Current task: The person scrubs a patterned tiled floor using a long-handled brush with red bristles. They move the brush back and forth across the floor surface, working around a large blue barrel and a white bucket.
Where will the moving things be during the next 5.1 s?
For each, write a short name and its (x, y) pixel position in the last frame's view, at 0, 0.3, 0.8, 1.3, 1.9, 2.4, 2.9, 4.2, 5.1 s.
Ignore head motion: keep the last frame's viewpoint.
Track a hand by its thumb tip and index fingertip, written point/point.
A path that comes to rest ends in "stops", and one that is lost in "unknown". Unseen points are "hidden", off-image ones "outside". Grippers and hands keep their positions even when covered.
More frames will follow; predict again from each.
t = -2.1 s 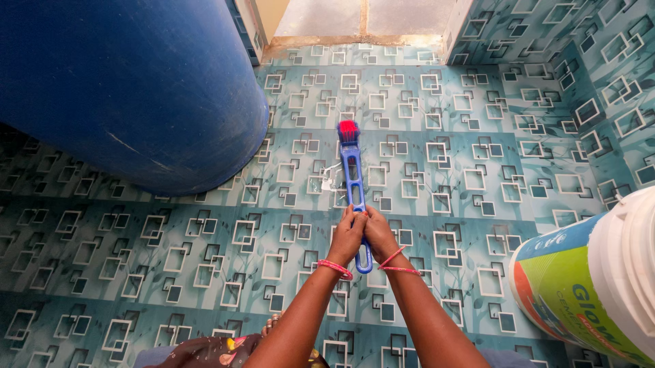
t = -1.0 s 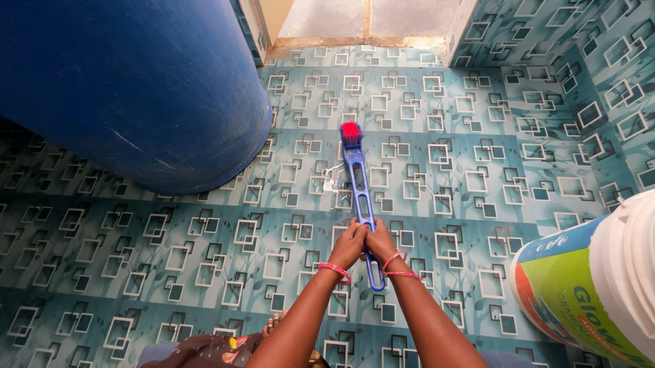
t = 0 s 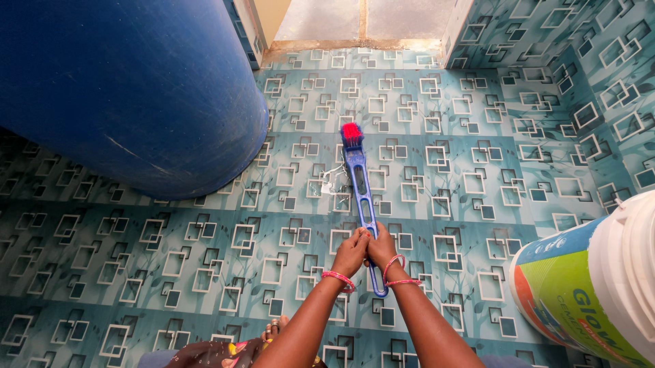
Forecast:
blue long-handled brush with red bristles: (364, 204) (365, 205) (397, 207) (370, 217) (321, 227) (405, 203) (359, 213) (440, 219) (427, 225)
left hand: (367, 232)/(371, 234) (368, 234)/(368, 229) (368, 240)/(356, 226) (337, 238)/(322, 216) (280, 225)/(275, 212) (300, 224)/(294, 212) (297, 222)/(292, 210) (294, 215)/(290, 205) (299, 216)/(294, 206)
right hand: (362, 229)/(366, 227) (362, 225)/(369, 222) (383, 234)/(392, 234) (370, 244)/(382, 244) (342, 260)/(353, 254) (390, 226)/(398, 235) (358, 239)/(373, 240) (417, 239)/(420, 249) (403, 249)/(409, 260)

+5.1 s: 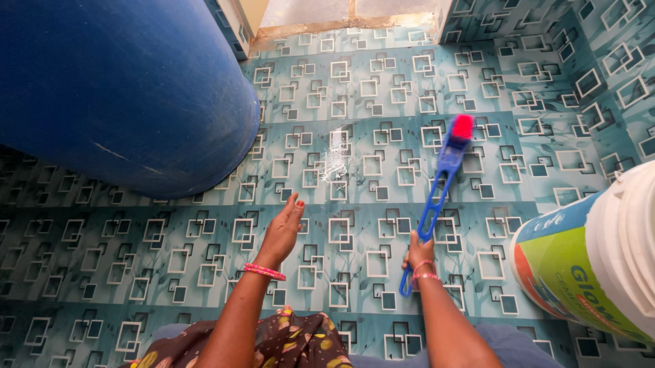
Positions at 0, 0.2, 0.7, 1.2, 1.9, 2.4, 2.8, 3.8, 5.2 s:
blue long-handled brush with red bristles: (434, 204) (363, 226) (415, 201) (372, 180) (429, 166) (361, 193) (303, 233) (311, 247) (470, 151)
left hand: (301, 203)/(296, 192) (312, 195)/(306, 185) (307, 196)/(303, 185) (306, 216)/(305, 206) (300, 209)/(299, 200) (300, 215)/(299, 206) (301, 212)/(301, 203) (311, 208)/(309, 198) (302, 208)/(301, 200)
right hand: (410, 230)/(416, 240) (365, 264)/(379, 265) (405, 228)/(417, 237) (364, 207)/(378, 208) (418, 187)/(423, 198) (359, 222)/(374, 225) (328, 259)/(341, 252) (342, 282)/(355, 274) (455, 170)/(453, 183)

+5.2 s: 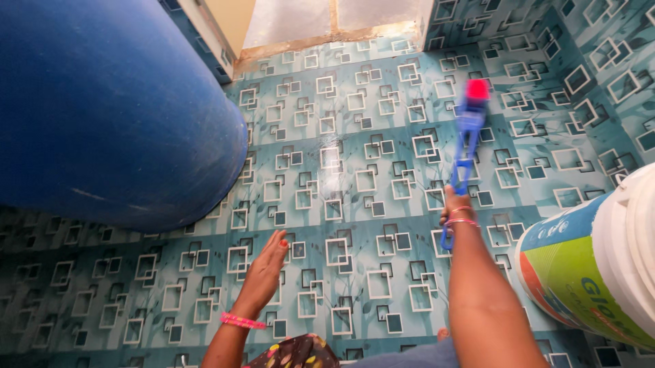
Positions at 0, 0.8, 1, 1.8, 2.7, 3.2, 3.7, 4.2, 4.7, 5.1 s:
blue long-handled brush with red bristles: (462, 165) (289, 241) (343, 217) (268, 299) (329, 252) (426, 221) (306, 294) (454, 261) (296, 286) (337, 194)
left hand: (281, 243)/(283, 231) (293, 251)/(296, 240) (289, 249)/(289, 237) (272, 261)/(278, 244) (296, 243)/(298, 231) (280, 234)/(284, 224) (285, 233)/(291, 222) (278, 234)/(283, 220) (286, 235)/(291, 225) (291, 236)/(292, 225)
right hand: (447, 185)/(446, 198) (319, 276)/(333, 266) (357, 248)/(372, 243) (304, 331)/(320, 319) (342, 294)/(359, 290) (416, 246)/(421, 265) (335, 337)/(349, 325) (437, 289)/(449, 302) (321, 319)/(336, 307) (347, 220)/(364, 219)

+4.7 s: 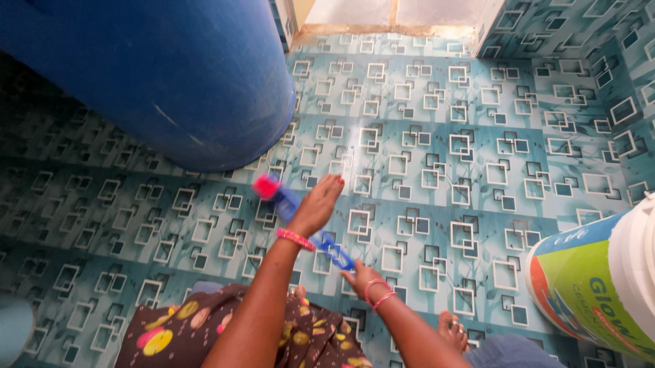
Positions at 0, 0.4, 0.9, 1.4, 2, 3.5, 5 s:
blue long-handled brush with red bristles: (322, 240) (368, 165) (457, 121) (329, 143) (508, 174) (334, 234) (393, 202)
left hand: (340, 180)/(340, 176) (340, 185)/(338, 179) (335, 176)/(333, 174) (333, 176)/(331, 172) (335, 183)/(333, 178) (349, 188)/(344, 179) (325, 197)/(321, 188)
right hand: (342, 271)/(355, 264) (375, 190)/(389, 192) (441, 136)/(440, 152) (336, 175)/(349, 176) (488, 183)/(484, 198) (350, 274)/(365, 272) (398, 234)/(413, 237)

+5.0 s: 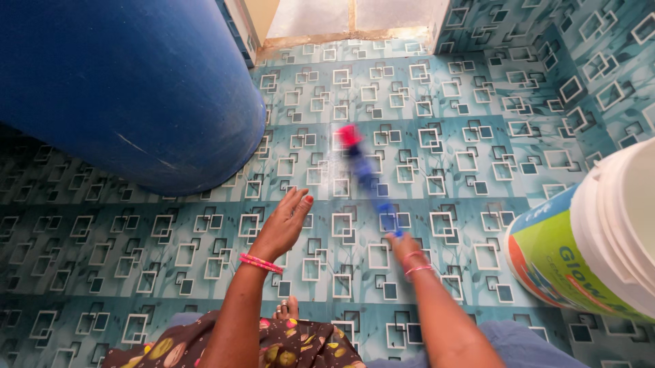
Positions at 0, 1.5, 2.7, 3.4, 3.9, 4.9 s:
blue long-handled brush with red bristles: (381, 202) (436, 176) (356, 192) (388, 230) (357, 238) (382, 240)
left hand: (309, 199)/(306, 191) (295, 202)/(286, 194) (304, 321)/(297, 306) (271, 214)/(275, 207) (242, 199)/(244, 185) (262, 189)/(265, 176)
right hand: (387, 233)/(403, 236) (422, 194)/(423, 206) (355, 218)/(366, 236) (385, 258)/(396, 266) (379, 270)/(393, 263) (397, 276)/(412, 274)

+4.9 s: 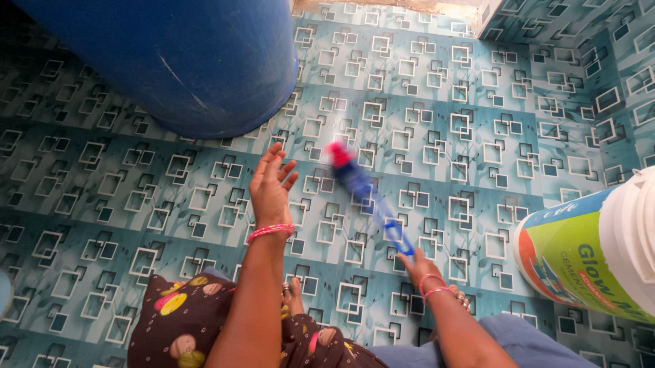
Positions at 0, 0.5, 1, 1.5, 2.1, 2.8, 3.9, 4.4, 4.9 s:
blue long-handled brush with red bristles: (386, 218) (419, 217) (375, 218) (419, 193) (393, 166) (306, 184) (297, 199) (464, 150) (323, 203)
left hand: (276, 158)/(279, 145) (278, 157)/(280, 144) (276, 156)/(280, 144) (280, 156)/(283, 144) (286, 168)/(291, 160) (293, 170)/(297, 164) (299, 170)/(305, 163) (296, 171)/(301, 163) (310, 176)/(317, 169)
right hand: (399, 254)/(413, 253) (408, 243)/(420, 253) (391, 249)/(405, 247) (406, 216)/(419, 226) (394, 193)/(408, 199) (328, 215)/(339, 211) (324, 225)/(335, 220) (447, 166)/(445, 180) (343, 235)/(356, 231)

